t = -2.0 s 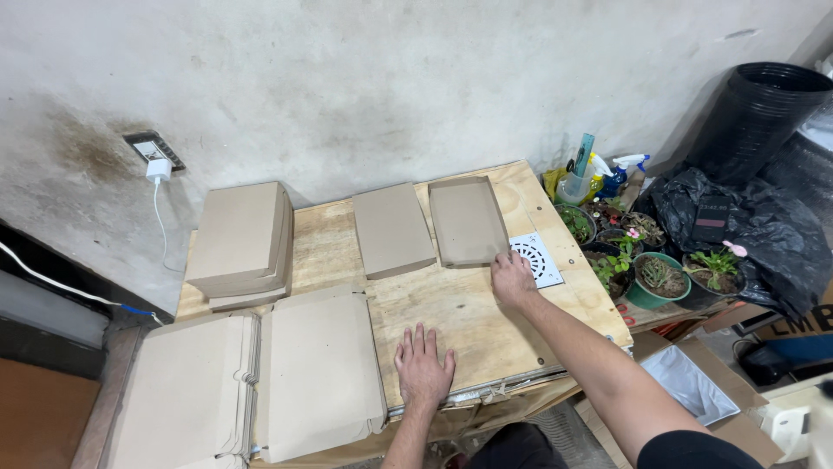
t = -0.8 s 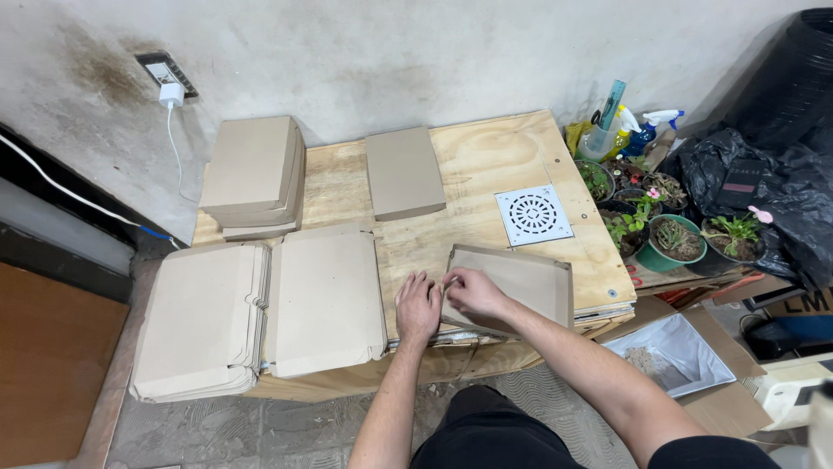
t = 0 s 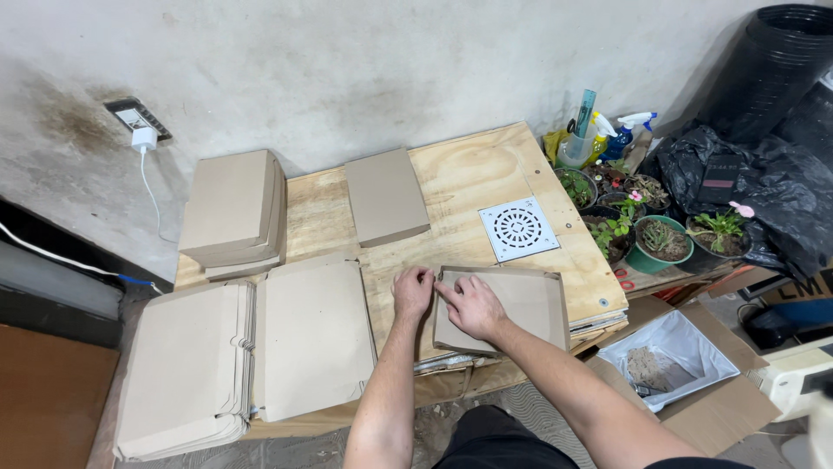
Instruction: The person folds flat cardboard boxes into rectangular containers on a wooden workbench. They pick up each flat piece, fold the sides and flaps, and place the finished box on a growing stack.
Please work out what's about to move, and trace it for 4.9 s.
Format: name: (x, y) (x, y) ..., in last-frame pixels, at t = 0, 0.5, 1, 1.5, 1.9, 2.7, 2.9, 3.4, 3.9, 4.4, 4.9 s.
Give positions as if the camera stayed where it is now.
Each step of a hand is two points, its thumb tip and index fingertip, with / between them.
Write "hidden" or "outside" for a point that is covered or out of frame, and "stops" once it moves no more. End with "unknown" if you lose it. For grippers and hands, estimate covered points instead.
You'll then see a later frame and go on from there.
shallow brown cardboard box tray: (501, 310) (500, 311) (501, 309) (499, 313) (494, 313) (494, 342) (492, 332) stops
left hand: (432, 269)/(430, 271) (443, 269)/(431, 273) (442, 264)/(430, 274) (439, 263)/(435, 267) (431, 284)/(439, 269) (427, 285)/(427, 291) (427, 284)/(427, 289) (430, 289)/(425, 281) (439, 291)/(436, 278) (432, 291)/(438, 282) (424, 297)/(435, 278)
right hand: (446, 304)/(437, 284) (447, 307)/(445, 289) (447, 307)/(448, 294) (448, 305)/(453, 288) (453, 301)/(455, 282) (458, 315)/(460, 308) (446, 332)/(447, 327) (448, 312)/(435, 289) stops

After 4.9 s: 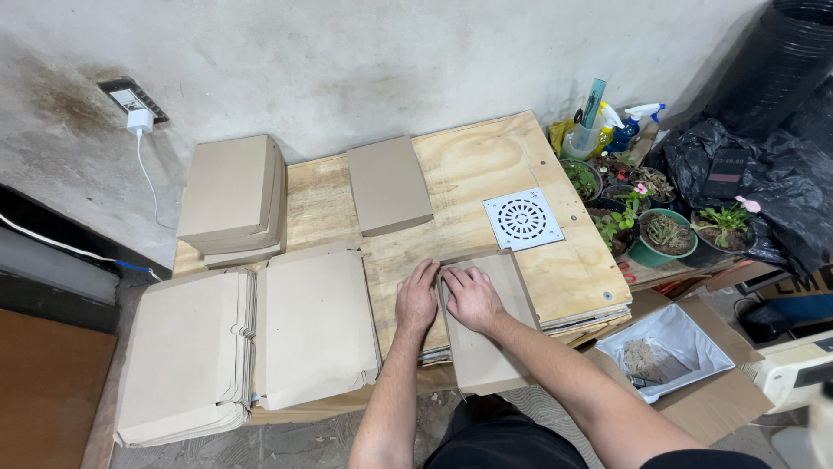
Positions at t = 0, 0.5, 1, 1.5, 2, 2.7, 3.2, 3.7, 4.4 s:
shallow brown cardboard box tray: (492, 320) (492, 320) (493, 319) (489, 319) (513, 324) (507, 297) stops
right hand: (450, 296)/(442, 271) (451, 296)/(441, 269) (451, 296)/(439, 270) (452, 291)/(449, 266) (464, 283)/(463, 277) (447, 300)/(434, 281) (451, 299)/(439, 282) stops

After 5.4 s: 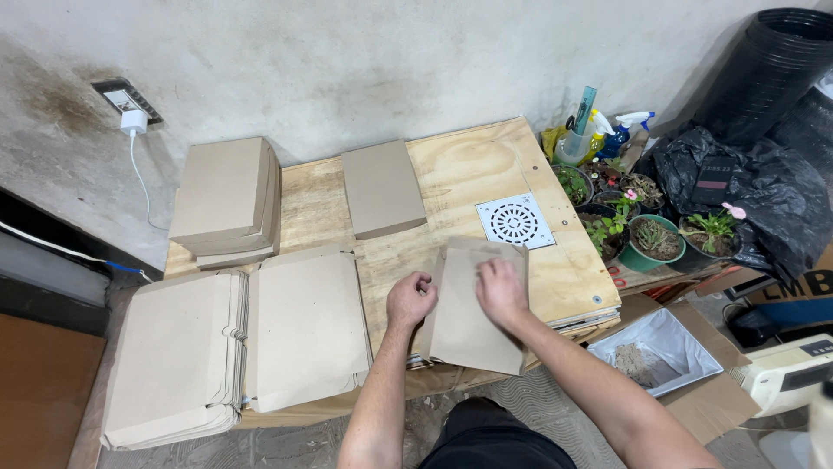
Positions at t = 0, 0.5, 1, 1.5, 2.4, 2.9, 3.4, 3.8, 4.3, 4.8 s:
shallow brown cardboard box tray: (476, 307) (472, 290) (479, 228) (485, 289) (485, 281) (518, 253) (527, 304) (493, 263) (457, 278) (465, 293)
left hand: (439, 285)/(430, 283) (428, 271)/(425, 273) (409, 238)/(421, 228) (460, 313)/(451, 285) (460, 314)/(441, 282) (526, 250)/(492, 206) (493, 271)/(498, 233) (468, 252)/(471, 233) (476, 307)/(494, 292) (445, 332)/(436, 294)
right hand: (475, 286)/(470, 275) (521, 250)/(520, 252) (547, 222)/(542, 206) (524, 297)/(523, 276) (510, 247)/(508, 219) (521, 227)/(505, 198) (515, 209)/(514, 208) (528, 208)/(524, 201) (504, 268)/(501, 248) (512, 303)/(510, 277)

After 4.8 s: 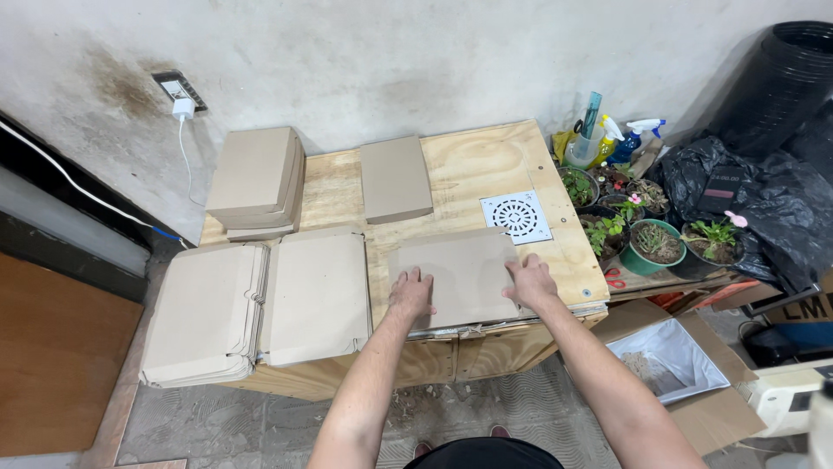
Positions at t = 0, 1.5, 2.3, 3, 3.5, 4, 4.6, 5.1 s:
shallow brown cardboard box tray: (459, 278) (457, 273) (444, 278) (446, 276) (446, 266) (431, 277) (306, 296) (293, 297)
left hand: (437, 311)/(432, 277) (427, 317)/(432, 264) (426, 313)/(429, 286) (426, 310)/(427, 283) (420, 263)/(410, 237) (401, 265)/(394, 263) (283, 295)/(276, 292) (278, 295)/(274, 298)
right hand: (503, 290)/(504, 266) (501, 304)/(478, 249) (495, 301)/(504, 279) (497, 302)/(518, 283) (509, 266)/(510, 253) (488, 246)/(517, 214) (361, 275)/(369, 271) (355, 281)/(369, 274)

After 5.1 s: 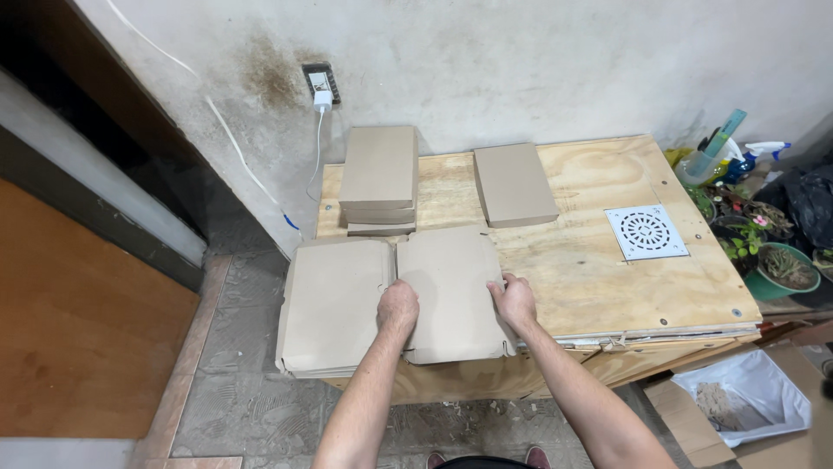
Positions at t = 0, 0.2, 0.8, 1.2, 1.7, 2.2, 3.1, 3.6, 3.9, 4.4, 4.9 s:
shallow brown cardboard box tray: (515, 185) (515, 185) (515, 185) (515, 185) (515, 185) (526, 206) (560, 205) (576, 242) (589, 260) (602, 285) (623, 331)
left hand: (412, 293)/(403, 295) (417, 294)/(401, 285) (451, 302)/(429, 279) (493, 278)/(489, 268) (523, 231)/(499, 219) (518, 232)/(503, 241) (513, 173)/(518, 184) (542, 263)/(526, 239) (561, 272)/(543, 270) (545, 267)/(543, 274) (567, 278)/(560, 281)
right hand: (488, 284)/(498, 278) (489, 283)/(498, 281) (491, 288)/(505, 284) (499, 287)/(500, 281) (564, 234)/(567, 222) (569, 221)/(569, 222) (607, 250)/(608, 233) (640, 265)/(627, 255) (657, 260)/(649, 249) (674, 266)/(662, 254) (659, 272)/(645, 264)

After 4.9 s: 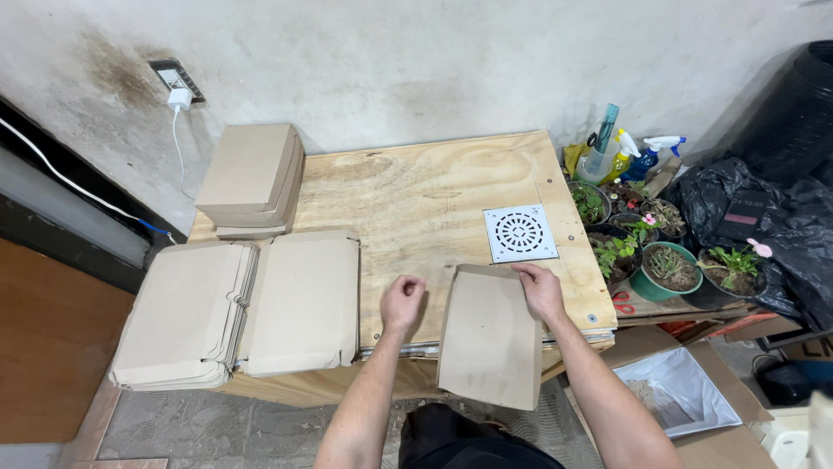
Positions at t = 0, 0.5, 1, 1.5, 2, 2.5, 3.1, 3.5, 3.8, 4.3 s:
shallow brown cardboard box tray: (491, 335) (483, 337) (484, 337) (484, 336) (490, 318) (500, 324) stops
left hand: (423, 281)/(420, 284) (445, 287)/(448, 277) (447, 287)/(452, 274) (448, 285)/(456, 273) (436, 288)/(428, 266) (430, 271)/(429, 267) (445, 285)/(447, 278) stops
right hand: (522, 274)/(511, 265) (487, 270)/(481, 264) (466, 285)/(455, 267) (466, 283)/(458, 259) (504, 272)/(500, 247) (513, 254)/(503, 249) (463, 276)/(456, 272) stops

